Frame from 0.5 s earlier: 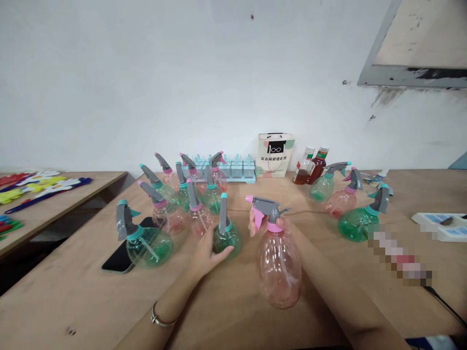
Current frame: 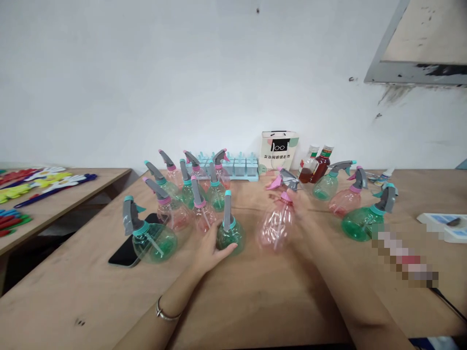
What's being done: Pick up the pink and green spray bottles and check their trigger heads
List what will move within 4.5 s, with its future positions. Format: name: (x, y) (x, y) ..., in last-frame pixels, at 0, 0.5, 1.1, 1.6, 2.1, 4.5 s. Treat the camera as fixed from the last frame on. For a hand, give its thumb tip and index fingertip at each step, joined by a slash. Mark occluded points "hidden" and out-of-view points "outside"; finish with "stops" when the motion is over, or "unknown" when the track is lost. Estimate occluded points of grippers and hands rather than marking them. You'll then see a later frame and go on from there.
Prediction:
pink spray bottle: (296, 200) (298, 191) (303, 179) stops
green spray bottle: (230, 233) (229, 233) (230, 234) (231, 233) (243, 240) (274, 248)
pink spray bottle: (204, 213) (204, 213) (204, 213) (204, 213) (204, 213) (222, 229)
left hand: (233, 242)/(226, 220) (233, 242)/(226, 221) (232, 242)/(225, 220) (236, 243)/(228, 220) (249, 252)/(238, 225) (230, 244)/(225, 215)

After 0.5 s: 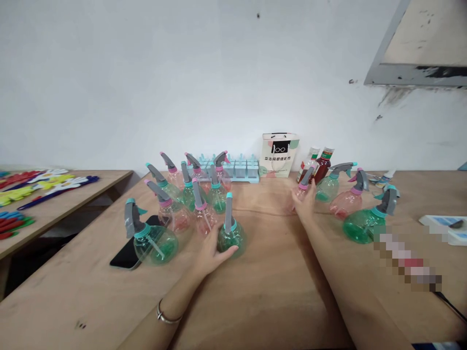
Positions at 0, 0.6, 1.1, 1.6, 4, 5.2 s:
pink spray bottle: (299, 193) (304, 180) stops
green spray bottle: (231, 235) (232, 236) (232, 235) (244, 242) (275, 251) (318, 202)
pink spray bottle: (204, 215) (204, 215) (204, 215) (204, 215) (223, 231) (224, 232)
left hand: (234, 244)/(227, 222) (234, 245)/(227, 222) (237, 245)/(229, 222) (251, 254)/(239, 227) (231, 246)/(226, 217) (232, 247)/(228, 219)
right hand: (293, 190)/(312, 178) (295, 185)/(315, 184) (299, 188)/(307, 185) (246, 237)/(241, 199) (279, 205)/(253, 207) (322, 182)/(327, 176)

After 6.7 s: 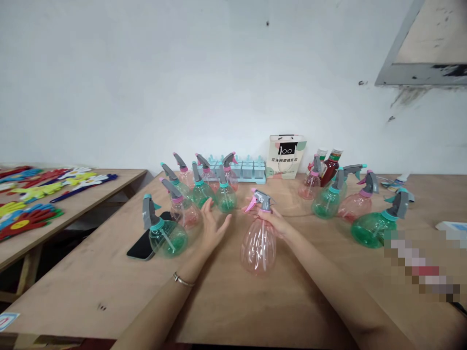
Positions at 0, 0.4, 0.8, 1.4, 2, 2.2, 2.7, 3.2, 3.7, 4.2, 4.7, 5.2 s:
pink spray bottle: (259, 240) (270, 243) (268, 245) (268, 247) (264, 237) (262, 236) (286, 220) (339, 227) (345, 219) stops
green spray bottle: (226, 196) (226, 189) (234, 218) (234, 218) (234, 218) (234, 219) (233, 219) (233, 220) (232, 220) (235, 221) (248, 235) (271, 244)
left hand: (229, 214)/(211, 197) (235, 194)/(221, 182) (240, 222)/(230, 206) (240, 222)/(231, 206) (240, 222)/(231, 206) (240, 222)/(231, 206) (240, 222)/(230, 207) (240, 222)/(231, 206) (240, 222)/(230, 206) (241, 225)/(232, 207) (260, 248)/(248, 222) (203, 228)/(203, 218)
right hand: (255, 212)/(246, 203) (262, 207)/(250, 206) (265, 207)/(261, 209) (261, 210)/(259, 212) (262, 206)/(259, 205) (261, 208)/(261, 209) (285, 197)/(282, 196) (342, 205)/(345, 207) (349, 202)/(371, 198) (303, 220)/(315, 213) (241, 219)/(238, 204) (267, 202)/(257, 203)

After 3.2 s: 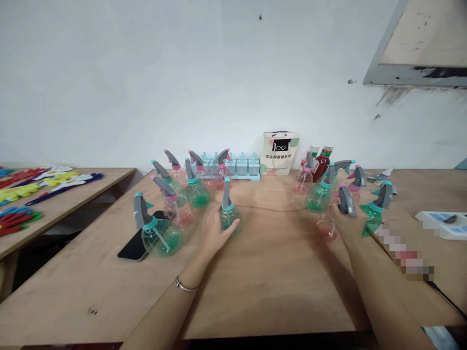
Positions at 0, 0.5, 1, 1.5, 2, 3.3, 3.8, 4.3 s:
pink spray bottle: (331, 220) (336, 213) stops
green spray bottle: (230, 216) (229, 216) (232, 217) (247, 230) (269, 237) (274, 243) (274, 244) (290, 245)
pink spray bottle: (222, 172) (222, 172) (222, 172) (222, 172) (222, 172) (222, 174) (225, 176) (235, 212)
left hand: (236, 218)/(226, 203) (236, 219)/(226, 203) (237, 222)/(227, 204) (257, 243)/(244, 219) (199, 226)/(199, 215) (229, 174)/(212, 164) (232, 176)/(224, 169) (244, 217)/(236, 205)
right hand: (334, 199)/(337, 201) (340, 196)/(360, 191) (298, 214)/(309, 207) (237, 215)/(234, 201) (262, 198)/(253, 199) (266, 193)/(260, 198) (260, 199)/(255, 205) (280, 208)/(272, 204)

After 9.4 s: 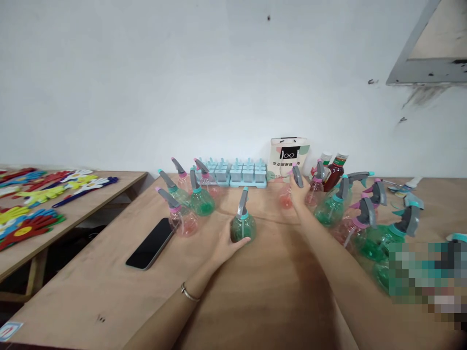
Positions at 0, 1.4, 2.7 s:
green spray bottle: (243, 225) (261, 237) (265, 248)
left hand: (247, 238)/(237, 217) (251, 261)/(248, 228) (191, 212)/(175, 210)
right hand: (292, 172)/(290, 178) (257, 211)/(256, 206) (263, 219)/(253, 213)

